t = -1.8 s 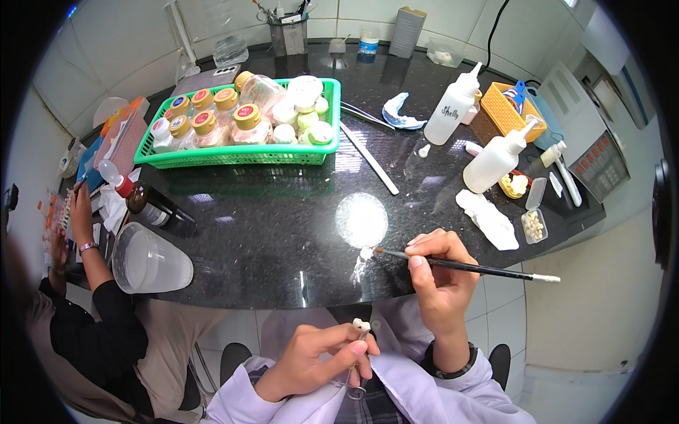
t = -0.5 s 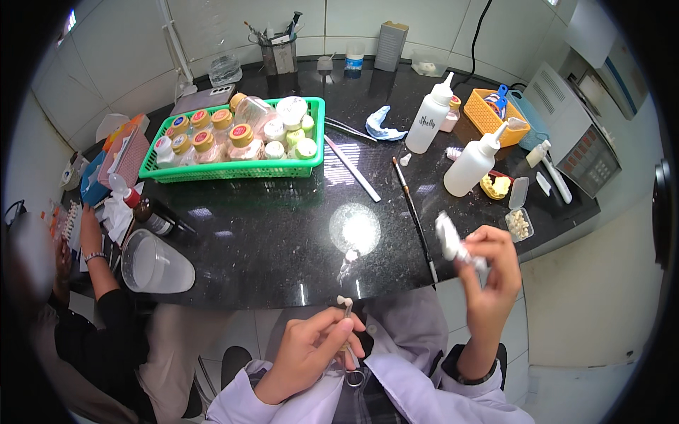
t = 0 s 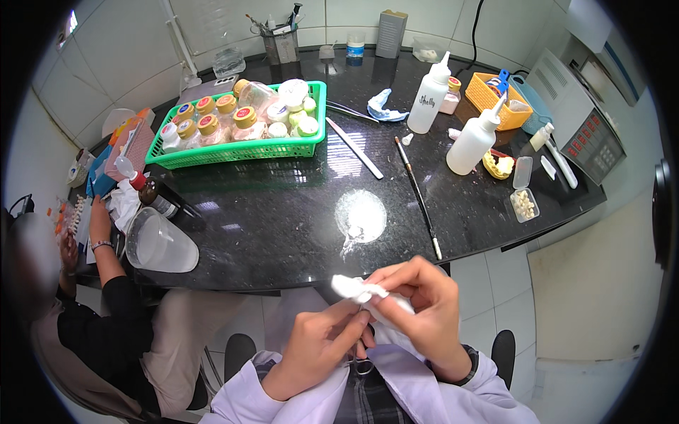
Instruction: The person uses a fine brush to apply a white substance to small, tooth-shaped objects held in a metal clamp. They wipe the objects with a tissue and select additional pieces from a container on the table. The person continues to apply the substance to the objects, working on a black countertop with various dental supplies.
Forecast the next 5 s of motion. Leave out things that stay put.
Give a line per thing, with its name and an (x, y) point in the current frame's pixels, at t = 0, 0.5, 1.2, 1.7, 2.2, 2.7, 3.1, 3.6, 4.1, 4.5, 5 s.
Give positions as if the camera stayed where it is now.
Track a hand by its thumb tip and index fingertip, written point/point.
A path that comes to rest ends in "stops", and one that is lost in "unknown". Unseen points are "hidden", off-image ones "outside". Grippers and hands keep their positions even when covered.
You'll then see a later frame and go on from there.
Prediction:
crumpled white tissue: (373, 297) (372, 300) (361, 292) (379, 299) (381, 294) (384, 320) (387, 293) (373, 309) (381, 320) (479, 198) (479, 198)
metal scissor clamp: (361, 358) (367, 360) (364, 354) hidden hidden hidden hidden hidden hidden (350, 358) (374, 318)
small white dental crown piece: (362, 299) (357, 303) (351, 298) (361, 309) (369, 314) (371, 318) (372, 321) (374, 331) (370, 315) (367, 302) (395, 297)
left hand: (364, 318)/(373, 317) (370, 322)/(377, 315) (364, 320)/(368, 309) (367, 321)/(373, 316) (367, 327)/(371, 338) (370, 339)/(369, 355) (364, 327)/(358, 350) (364, 334)/(362, 352) (376, 336)/(379, 343) (364, 313)/(371, 325) (374, 325)/(372, 314)
right hand: (379, 297)/(385, 285) (374, 304)/(373, 289) (372, 303)/(375, 290) (392, 300)/(387, 286) (393, 285)/(388, 276) (382, 326)/(368, 312) (397, 288)/(385, 272) (380, 306)/(371, 298) (413, 307)/(410, 295) (471, 217)/(470, 193) (396, 303)/(398, 285)

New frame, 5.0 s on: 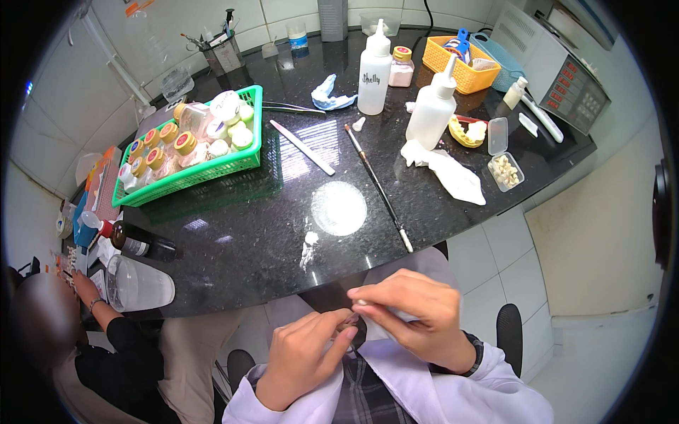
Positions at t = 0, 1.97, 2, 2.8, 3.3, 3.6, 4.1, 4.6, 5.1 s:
metal scissor clamp: (350, 322) (374, 327) (375, 330) (400, 324) (407, 311) (375, 304) stops
small white dental crown piece: (361, 303) (403, 284) (402, 288) (527, 172) hidden hidden hidden hidden hidden
left hand: (351, 329)/(348, 318) (383, 341)/(360, 324) (384, 343)/(361, 325) (392, 343)/(380, 333) (391, 330)/(376, 321) (377, 315)/(360, 314) (370, 320)/(358, 318) (376, 319)/(362, 320) (372, 323)/(358, 322)
right hand: (364, 309)/(360, 291) (398, 290)/(401, 270) (398, 292)/(401, 271) (526, 182)/(527, 171) (531, 171)/(530, 160) (526, 167)/(525, 158) (529, 168)/(527, 162) (531, 170)/(528, 169) (518, 172)/(517, 169)

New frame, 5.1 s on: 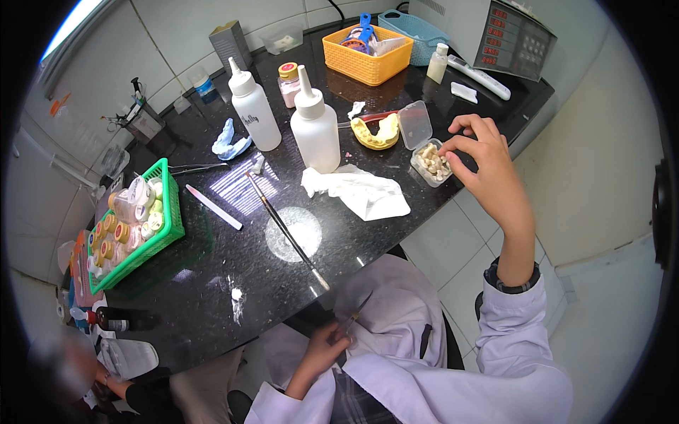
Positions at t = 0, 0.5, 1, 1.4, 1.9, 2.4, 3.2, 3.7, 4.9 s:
right hand: (454, 157)/(453, 154) (464, 164)/(463, 162) (470, 176)/(463, 167) (460, 168)/(459, 166) (456, 183)/(457, 172) (460, 182)/(460, 171) (432, 187)/(440, 171) stops

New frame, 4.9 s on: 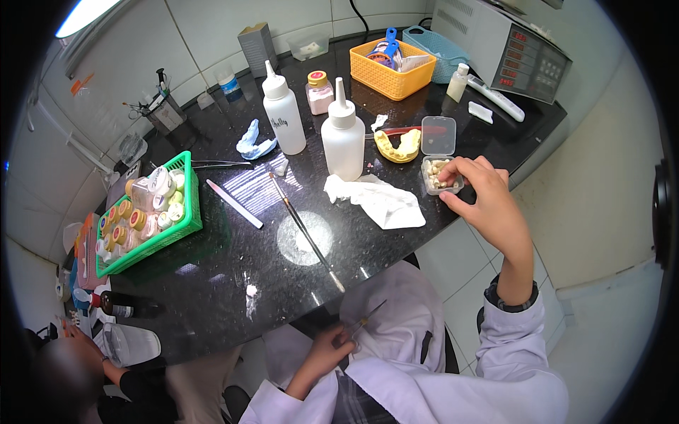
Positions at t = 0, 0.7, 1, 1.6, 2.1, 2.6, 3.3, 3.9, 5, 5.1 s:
right hand: (448, 197)/(452, 185) (451, 196)/(453, 186) (449, 194)/(453, 183) (474, 174)/(467, 167) (469, 179)/(462, 171) (457, 189)/(459, 179) (454, 186)/(454, 175) (453, 191)/(456, 181) (449, 188)/(455, 178) (453, 181)/(456, 173)

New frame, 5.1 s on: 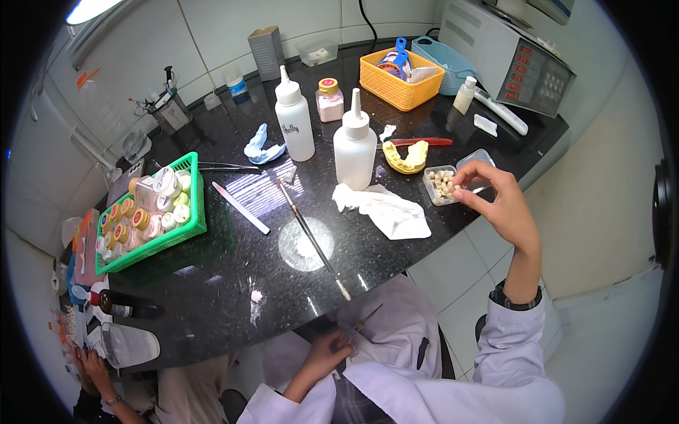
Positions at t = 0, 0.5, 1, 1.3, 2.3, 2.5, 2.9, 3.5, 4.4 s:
metal scissor clamp: (360, 325) (361, 326) (362, 326) (363, 328) (367, 328) (366, 332) (365, 332) (357, 338) (351, 349)
small clear hinged box of crowns: (442, 184) (442, 184) (442, 184) (442, 184) (444, 189) (448, 203) (449, 203) (463, 222) (178, 339)
small ivory dental crown: (457, 189) (489, 183) (473, 221) (477, 225) hidden hidden hidden hidden hidden
right hand: (458, 194)/(461, 185) (489, 190)/(486, 172) (477, 236)/(469, 209) (484, 236)/(478, 210) (457, 215)/(459, 204) (471, 220)/(469, 211) (476, 189)/(483, 192) (490, 190)/(488, 204) (180, 305)/(188, 300)

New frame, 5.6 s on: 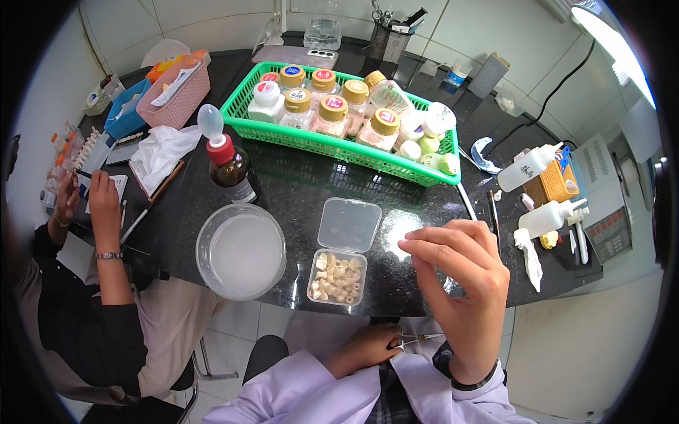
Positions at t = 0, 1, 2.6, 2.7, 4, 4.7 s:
metal scissor clamp: (414, 339) hidden (413, 340) (412, 340) (411, 354) (395, 355)
ivory multi-tooth crown piece: hidden hidden (453, 265) (454, 265) (522, 324) (485, 341)
left hand: (396, 351)/(398, 338) (405, 344)/(400, 334) (398, 352)/(388, 343) (398, 352)/(388, 343) (413, 376)/(386, 364) (421, 380)/(389, 365)
right hand: (421, 269)/(413, 251) (367, 279)/(367, 273) (460, 272)/(450, 269) (462, 272)/(452, 270) (525, 327)/(529, 319) (492, 339)/(489, 334)

